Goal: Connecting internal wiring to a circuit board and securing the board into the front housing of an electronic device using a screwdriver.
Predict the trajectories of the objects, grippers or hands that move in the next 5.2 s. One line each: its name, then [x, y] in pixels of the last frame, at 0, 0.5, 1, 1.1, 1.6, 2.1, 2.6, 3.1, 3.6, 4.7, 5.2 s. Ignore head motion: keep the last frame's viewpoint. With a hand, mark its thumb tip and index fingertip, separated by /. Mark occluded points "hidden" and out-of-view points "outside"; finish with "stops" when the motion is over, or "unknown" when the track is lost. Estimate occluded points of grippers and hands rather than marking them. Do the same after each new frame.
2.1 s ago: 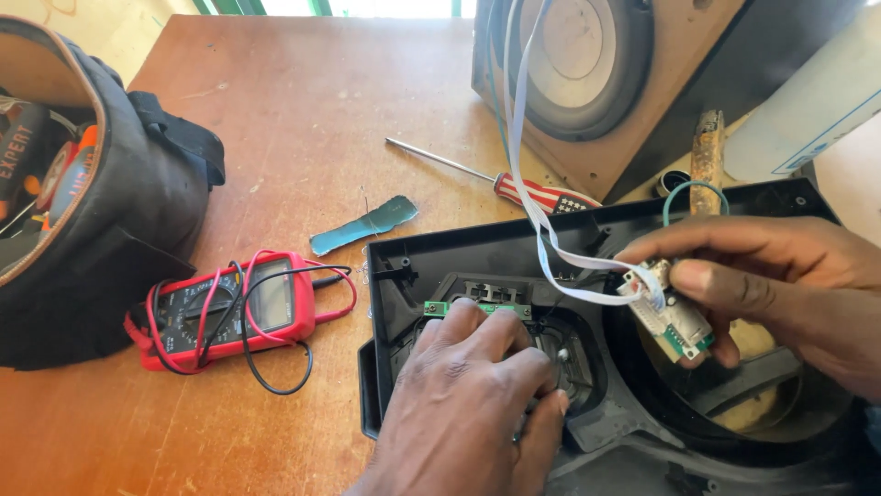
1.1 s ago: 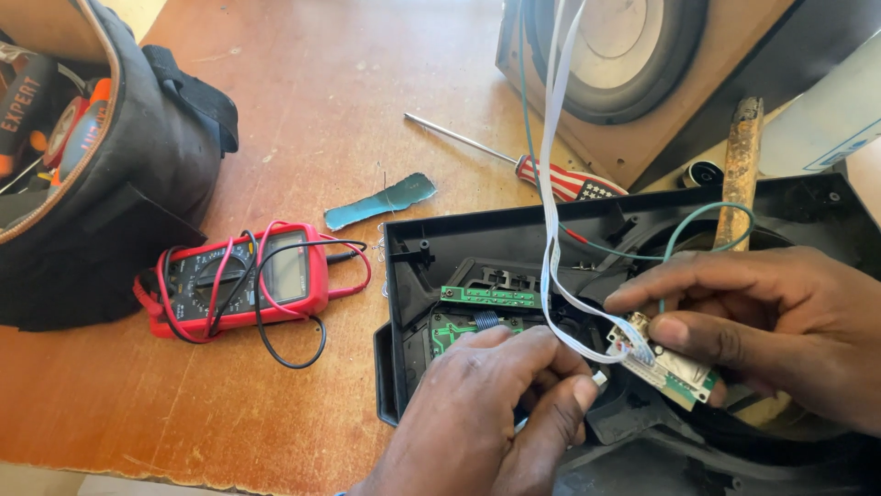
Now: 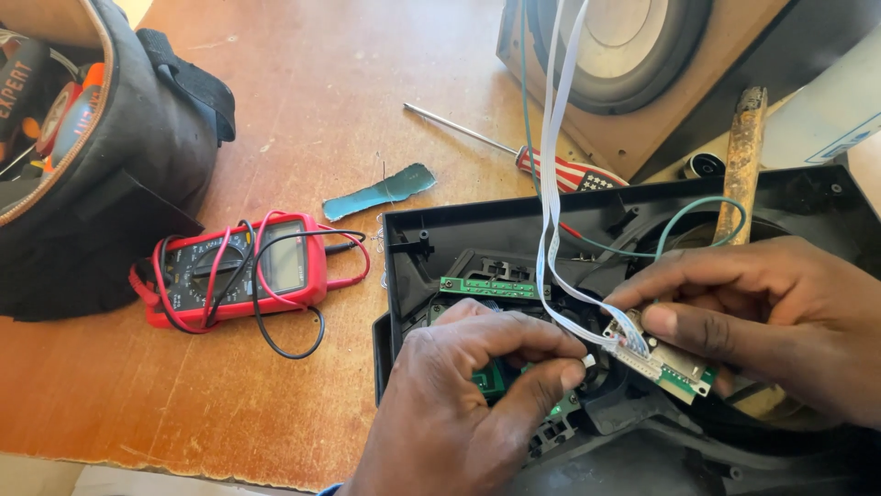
small circuit board with white ribbon cables: [661, 358] [657, 381] [648, 383] [648, 383] [638, 381] [639, 384] [635, 379] [624, 380] [636, 349] [610, 327] [593, 330]
green display board with button strips: [485, 361] [479, 303] [462, 311] [462, 311] [460, 320] [452, 327] [447, 327] [443, 325] [484, 296] [510, 409] [515, 404]
left hand: [577, 370]/[587, 354] [581, 370]/[602, 363] [576, 369]/[625, 340] [574, 366]/[621, 342] [568, 371]/[600, 355] [546, 393]/[579, 382] [562, 373]/[568, 386] [554, 381]/[564, 386] [552, 379]/[582, 339] [542, 343]/[535, 332] [542, 338]/[534, 328]
right hand: [648, 322]/[602, 319] [634, 340]/[590, 350] [624, 338]/[589, 355] [622, 340]/[588, 354] [607, 342]/[572, 353] [600, 343]/[568, 362] [596, 332]/[571, 359] [584, 334]/[567, 357] [605, 305]/[582, 308] [592, 295]/[579, 282] [582, 297]/[566, 288]

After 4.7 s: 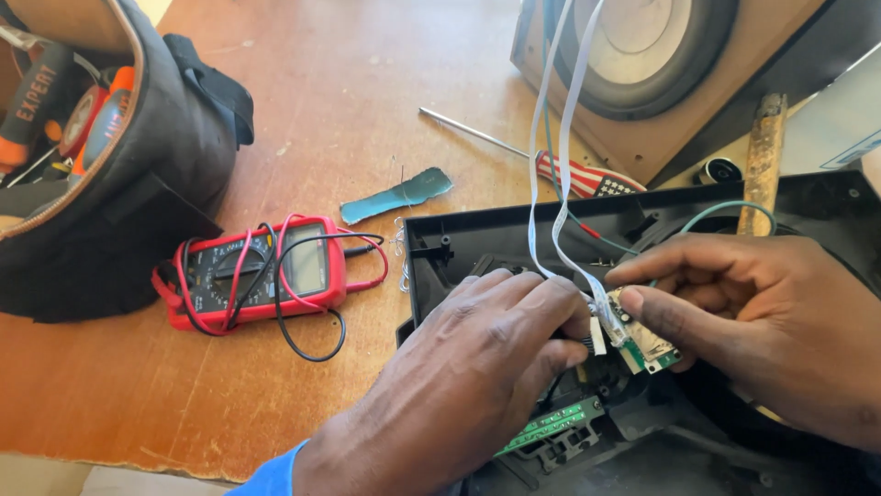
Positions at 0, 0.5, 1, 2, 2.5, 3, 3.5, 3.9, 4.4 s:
small circuit board with white ribbon cables: [641, 336] [628, 340] [624, 337] [632, 324] [614, 329] [610, 333] [605, 336] stops
green display board with button strips: [551, 420] [553, 415] [552, 413] [551, 414] [454, 293] hidden hidden hidden hidden
left hand: [582, 354]/[575, 342] [579, 348]/[571, 338] [565, 355]/[573, 332] [573, 347]/[555, 352] [567, 327]/[558, 330] [566, 322]/[555, 324] [569, 321]/[557, 328] [571, 325]/[560, 341] [553, 337]/[563, 340]
right hand: [623, 303]/[608, 291] [613, 306]/[595, 296] [614, 306]/[596, 288] [620, 295]/[599, 273] [617, 304]/[605, 272] [606, 309]/[595, 274] [605, 316]/[594, 275] [602, 315]/[589, 283] [594, 377]/[614, 292]

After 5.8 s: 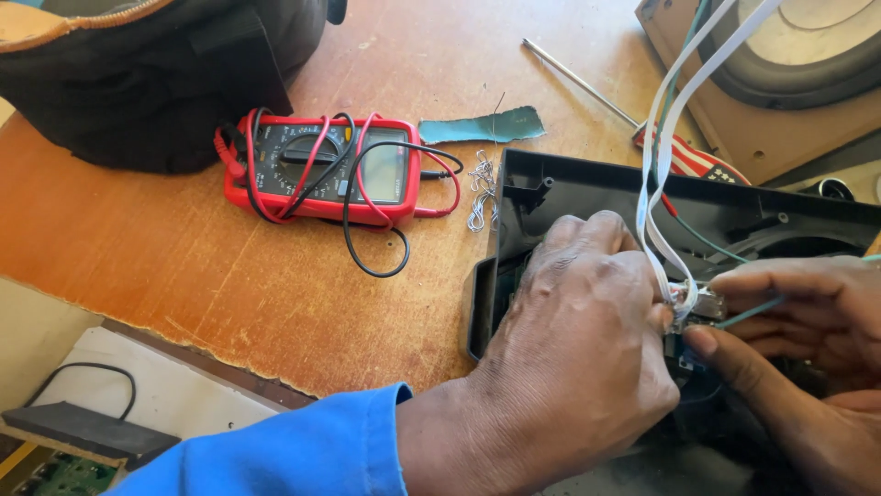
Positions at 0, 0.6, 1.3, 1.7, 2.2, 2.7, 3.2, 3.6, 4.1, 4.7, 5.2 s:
small circuit board with white ribbon cables: [692, 317] [709, 304] [704, 330] [700, 330] [702, 325] [731, 335] [723, 331] [729, 332] [730, 302] [760, 278] [765, 301]
green display board with button strips: hidden hidden [654, 404] [662, 401] [665, 406] [676, 408] [661, 404] [659, 416] [645, 358] [685, 409] [677, 398]
left hand: [649, 325]/[649, 325] [670, 302]/[671, 309] [663, 314]/[661, 319] [668, 317]/[684, 313] [664, 312]/[670, 307] [693, 323]/[688, 313] [692, 324]/[688, 296] [705, 324]/[695, 299] [726, 348]/[671, 315] [767, 330]/[706, 300] [778, 335]/[697, 325]
right hand: [687, 342]/[722, 287] [703, 365]/[710, 258] [693, 408]/[687, 268] [684, 410]/[681, 269] [685, 398]/[685, 258] [705, 406]/[706, 257] [697, 402]/[702, 254] [704, 403]/[708, 253] [752, 344]/[706, 252] [850, 267]/[832, 245] [844, 194]/[810, 115]

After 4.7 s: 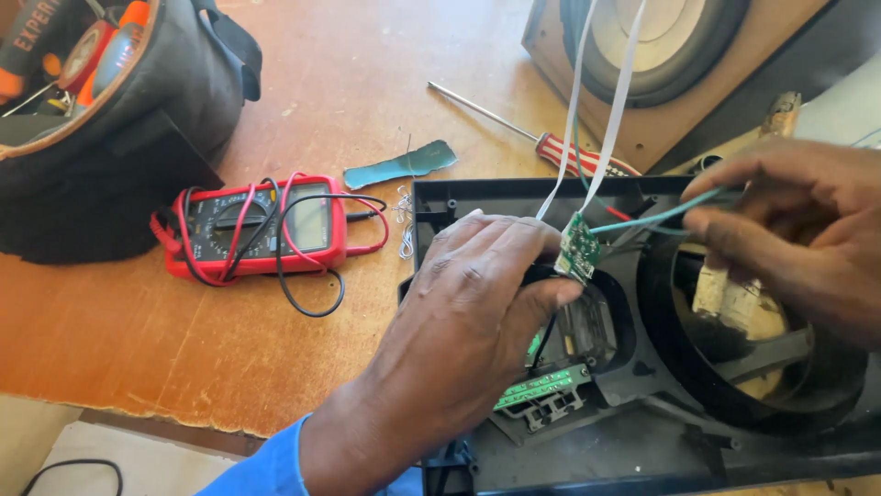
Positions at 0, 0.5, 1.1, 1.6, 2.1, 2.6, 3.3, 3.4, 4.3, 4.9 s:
small circuit board with white ribbon cables: [578, 249] [602, 266] [607, 281] [609, 302] [609, 300] [602, 319] [606, 322] [613, 325] [586, 316] [588, 311]
green display board with button strips: [540, 365] [549, 360] [568, 382] stops
left hand: [581, 288]/[554, 275] [607, 291]/[566, 297] [615, 277]/[572, 320] [600, 288]/[561, 344] [614, 308]/[550, 345] [568, 373]/[539, 331] [579, 392]/[560, 321] [580, 393]/[561, 319] [581, 385]/[551, 318] [584, 384]/[551, 310]
right hand: [697, 225]/[684, 210] [665, 168]/[629, 111] [630, 279]/[614, 269] [648, 354]/[619, 280] [615, 346]/[604, 267] [614, 378]/[596, 277] [639, 381]/[593, 279] [657, 387]/[610, 283] [602, 352]/[575, 290] [604, 341]/[576, 281]

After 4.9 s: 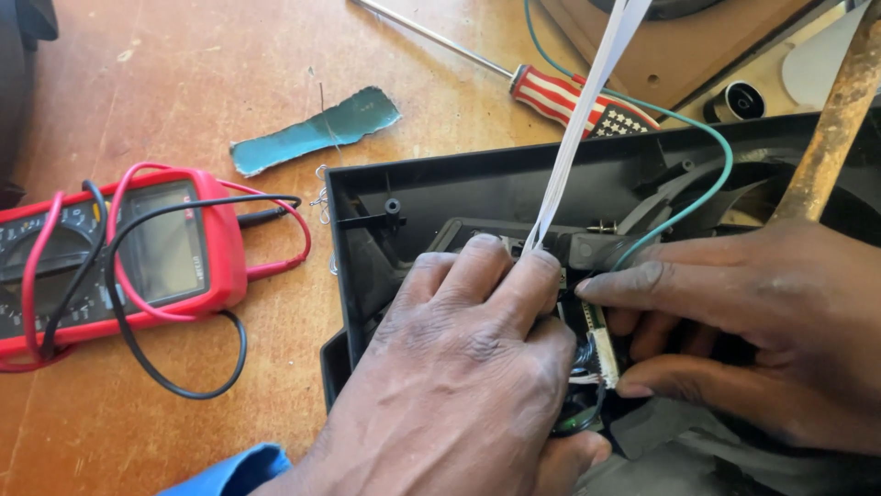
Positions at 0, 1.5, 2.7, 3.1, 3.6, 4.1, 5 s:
small circuit board with white ribbon cables: [597, 342] [616, 343] [587, 345] [596, 357] [577, 317] stops
black plastic front housing: [619, 344] [619, 344] [619, 344] [619, 344] [621, 302] [671, 333] [781, 243]
left hand: [602, 463]/[547, 351] [555, 348]/[536, 352] [586, 454]/[576, 340] [611, 404]/[594, 352] [263, 487]/[292, 398] outside/[313, 323] unknown
right hand: [622, 389]/[578, 299] [673, 427]/[616, 283] [615, 372]/[580, 315] [626, 359]/[581, 335] unknown

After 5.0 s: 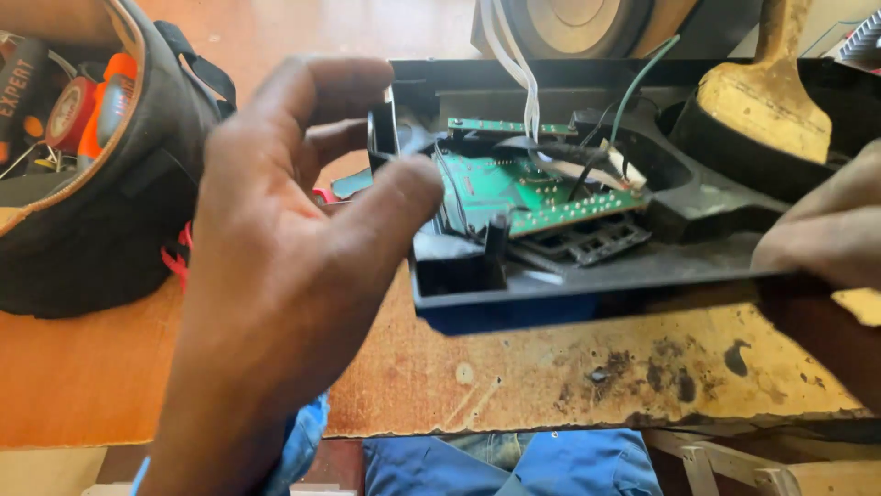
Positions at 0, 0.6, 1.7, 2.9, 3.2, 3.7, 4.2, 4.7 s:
black plastic front housing: [654, 193] [597, 268] [601, 274] [613, 276] stops
screwdriver with American flag handle: [515, 136] [515, 136] [515, 136] [515, 136] [517, 136] [512, 132] [564, 75] [553, 148]
left hand: [422, 170]/[413, 89] [427, 307]/[398, 214] [435, 292]/[390, 215] [596, 148]/[594, 149] [559, 243]/[570, 240] [583, 235]/[580, 241] [566, 230]/[574, 230] [565, 208]/[561, 208]
right hand: [754, 287]/[757, 293] [640, 298]/[605, 270] [591, 166]/[580, 166] [583, 90]/[559, 107] [546, 135]/[570, 135] [517, 128]/[547, 128] [594, 76]/[617, 80] [584, 232]/[595, 116]

